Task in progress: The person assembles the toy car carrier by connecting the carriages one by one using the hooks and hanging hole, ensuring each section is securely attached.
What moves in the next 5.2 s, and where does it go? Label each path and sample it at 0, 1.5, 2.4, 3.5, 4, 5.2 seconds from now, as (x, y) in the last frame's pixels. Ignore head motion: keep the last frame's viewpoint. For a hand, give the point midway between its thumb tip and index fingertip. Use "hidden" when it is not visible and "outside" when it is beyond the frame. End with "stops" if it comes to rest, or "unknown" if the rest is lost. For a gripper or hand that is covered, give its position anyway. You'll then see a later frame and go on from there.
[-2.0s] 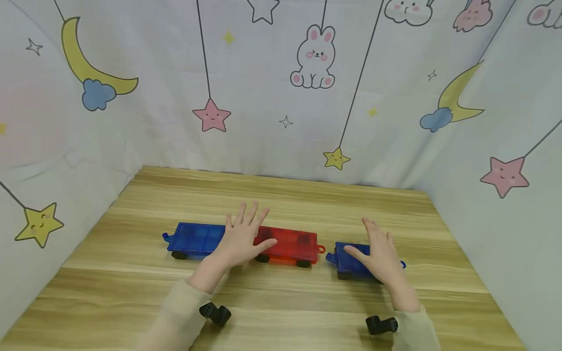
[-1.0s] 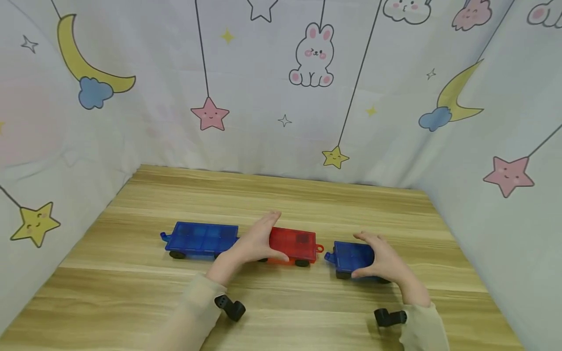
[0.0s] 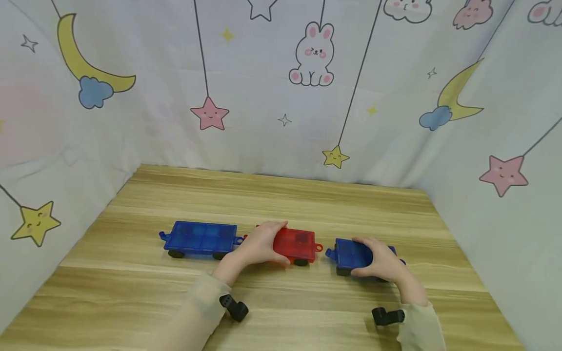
blue toy carriage: (367, 257) (360, 254) (358, 254) (356, 253) hidden hidden

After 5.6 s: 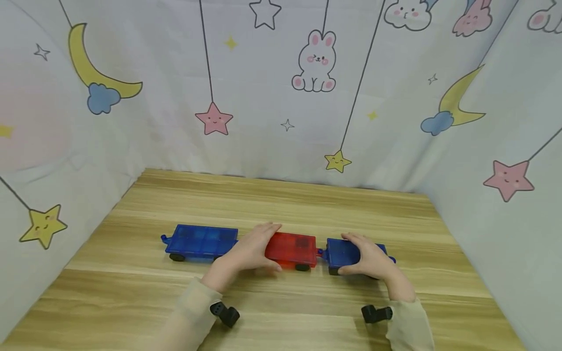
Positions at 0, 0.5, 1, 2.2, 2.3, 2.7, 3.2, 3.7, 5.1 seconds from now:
left hand: (277, 245) (260, 236) (244, 230) (226, 238) stops
right hand: (333, 250) (318, 243) (298, 237) (272, 245) stops

